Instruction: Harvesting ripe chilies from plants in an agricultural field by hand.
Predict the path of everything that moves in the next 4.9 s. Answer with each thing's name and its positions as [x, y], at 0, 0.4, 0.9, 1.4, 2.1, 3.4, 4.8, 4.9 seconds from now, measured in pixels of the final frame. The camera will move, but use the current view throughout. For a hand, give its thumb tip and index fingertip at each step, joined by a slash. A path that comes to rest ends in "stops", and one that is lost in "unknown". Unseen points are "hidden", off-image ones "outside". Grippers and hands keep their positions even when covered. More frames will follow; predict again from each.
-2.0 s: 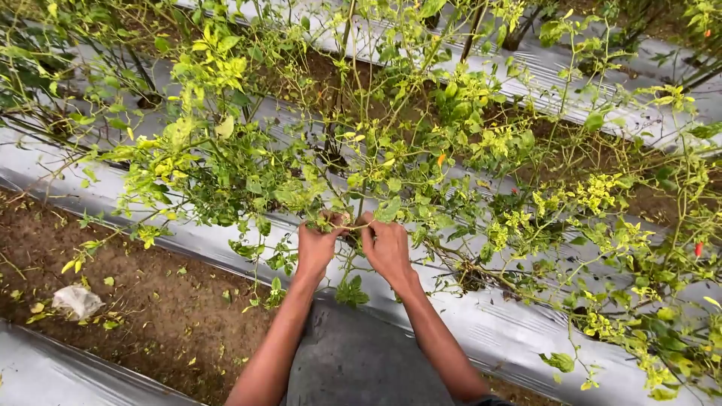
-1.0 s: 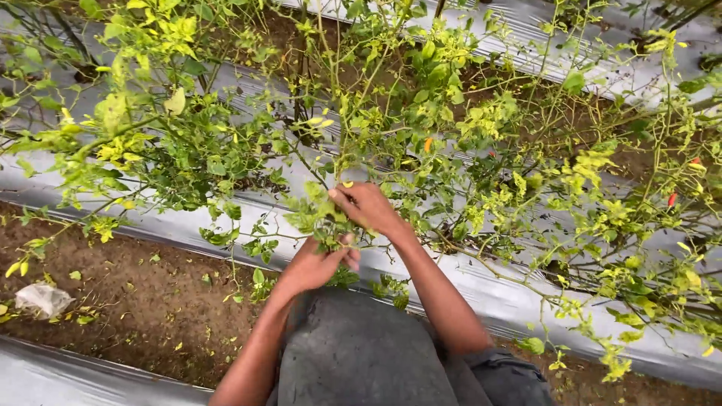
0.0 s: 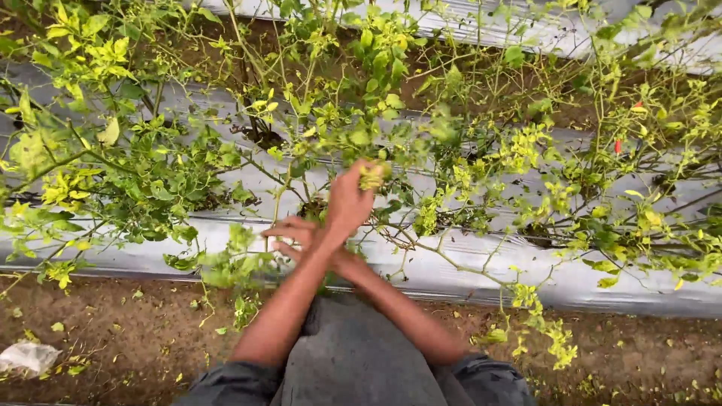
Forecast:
left hand: [376, 183]/[378, 174] [341, 223]/[347, 209] [320, 216]/[327, 222] [327, 222]/[333, 190] [359, 216]/[360, 219] [323, 239]/[329, 227] [340, 194]/[347, 181] [322, 186]/[324, 180]
right hand: [296, 250]/[289, 236] [366, 219]/[361, 214] [417, 184]/[416, 174] [391, 189]/[392, 177] [380, 229]/[377, 221] [393, 242]/[386, 238] [362, 235]/[371, 224] [358, 230]/[365, 222]

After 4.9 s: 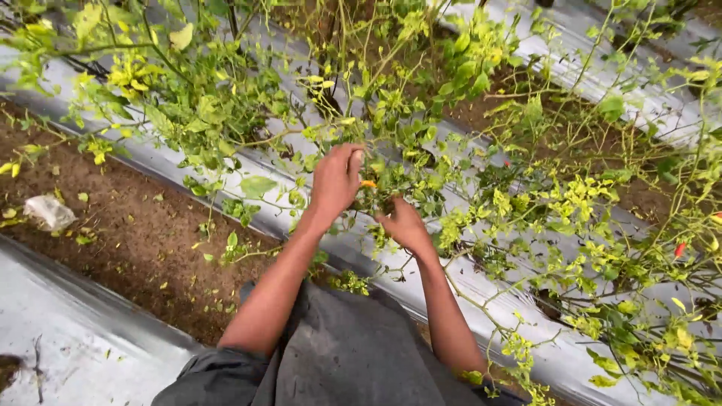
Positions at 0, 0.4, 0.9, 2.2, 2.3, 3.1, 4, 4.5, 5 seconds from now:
left hand: [358, 155]/[363, 150] [357, 190]/[362, 180] [340, 197]/[338, 179] [326, 157]/[330, 138] [334, 174]/[337, 151] [346, 198]/[356, 185] [338, 187]/[350, 180] [329, 180]/[334, 175] [332, 175]/[328, 137]
right hand: [375, 214]/[384, 209] [391, 185]/[394, 184] [375, 191]/[385, 174] [328, 208]/[345, 189] [332, 202]/[343, 184] [409, 203]/[400, 169] [376, 199]/[374, 201] [428, 169]/[437, 144] [363, 210]/[380, 188]

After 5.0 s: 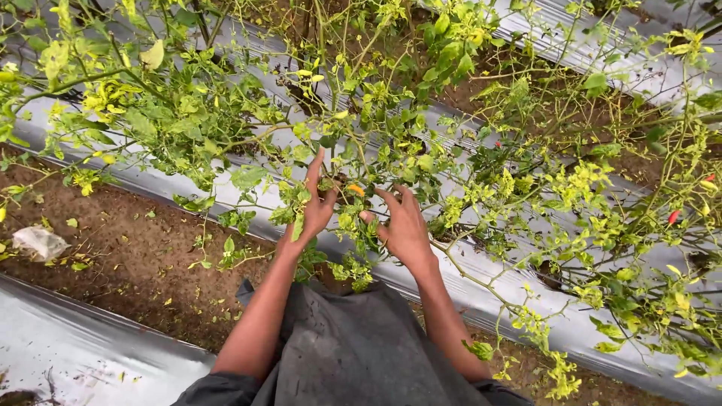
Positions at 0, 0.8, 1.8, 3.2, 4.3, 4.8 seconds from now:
left hand: [329, 185]/[321, 148] [380, 197]/[380, 162] [376, 174]/[376, 187] [384, 169]/[383, 150] [432, 152]/[440, 145] [435, 152]/[439, 146]
right hand: [364, 218]/[378, 192] [376, 245]/[374, 214] [380, 185]/[380, 183] [452, 107]/[453, 86] [428, 198]/[433, 185] [429, 193]/[425, 186]

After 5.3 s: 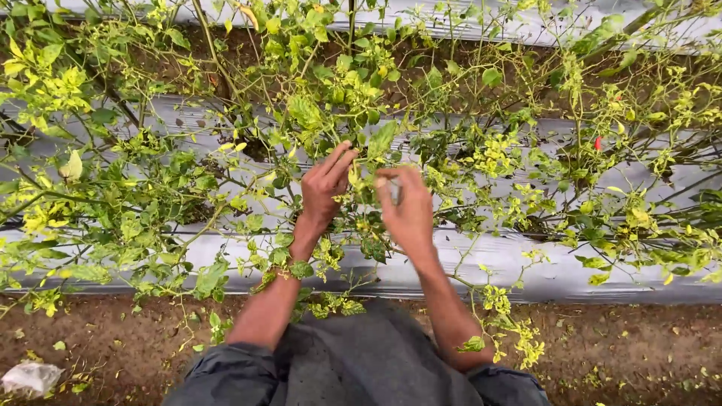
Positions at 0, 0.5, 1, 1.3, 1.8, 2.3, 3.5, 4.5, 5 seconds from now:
left hand: [348, 164]/[357, 154] [336, 158]/[334, 142] [341, 165]/[342, 150] [350, 169]/[355, 158] [329, 169]/[346, 149] [299, 146]/[298, 120] [331, 145]/[318, 130] [326, 148]/[322, 130] [346, 155]/[338, 137]
right hand: [386, 185]/[379, 175] [376, 169]/[382, 150] [392, 178]/[382, 177] [411, 174]/[407, 157] [360, 179]/[359, 159] [337, 183]/[354, 170] [376, 186]/[386, 182] [360, 175]/[347, 178] [312, 201]/[319, 191]

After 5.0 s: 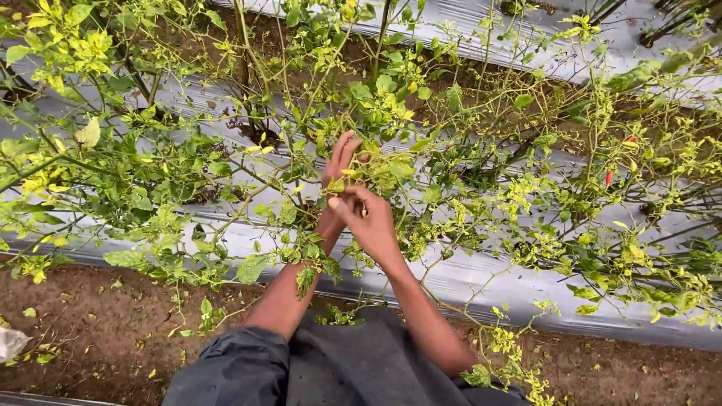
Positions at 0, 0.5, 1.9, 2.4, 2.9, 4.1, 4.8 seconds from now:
handful of small chilies: hidden hidden [369, 243] [369, 301] outside outside outside
left hand: [365, 160]/[359, 141] [368, 158]/[361, 140] [327, 271]/[317, 246] [318, 371]/[309, 356] outside outside outside
right hand: [332, 203]/[339, 193] [352, 201]/[349, 196] [364, 218]/[355, 215] [347, 281]/[339, 280] outside outside outside

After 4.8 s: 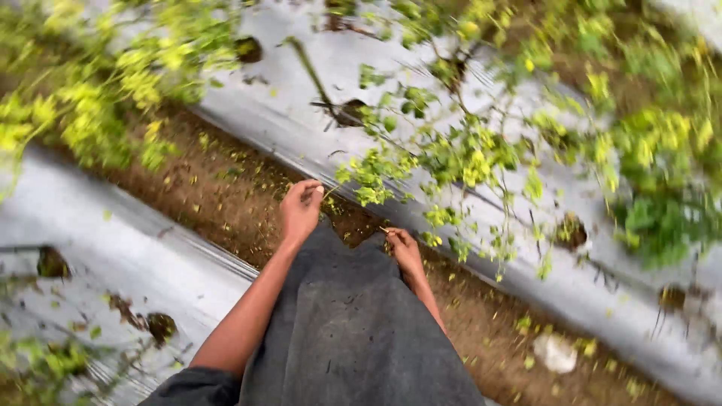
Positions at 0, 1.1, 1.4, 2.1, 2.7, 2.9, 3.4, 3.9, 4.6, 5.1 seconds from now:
left hand: [320, 191]/[320, 185] [203, 166]/[211, 162] [144, 57]/[149, 48] [236, 58]/[244, 54] [232, 34]/[242, 38] outside outside outside [378, 76]/[391, 68] [350, 130]/[371, 114]
right hand: [390, 233]/[387, 229] [236, 118]/[232, 105] [152, 1]/outside [251, 63]/[251, 56] [268, 71]/[265, 75] [284, 85]/[275, 94] [330, 169]/[317, 162] [343, 172]/[335, 163] [345, 159]/[339, 149] [362, 133]/[350, 120]

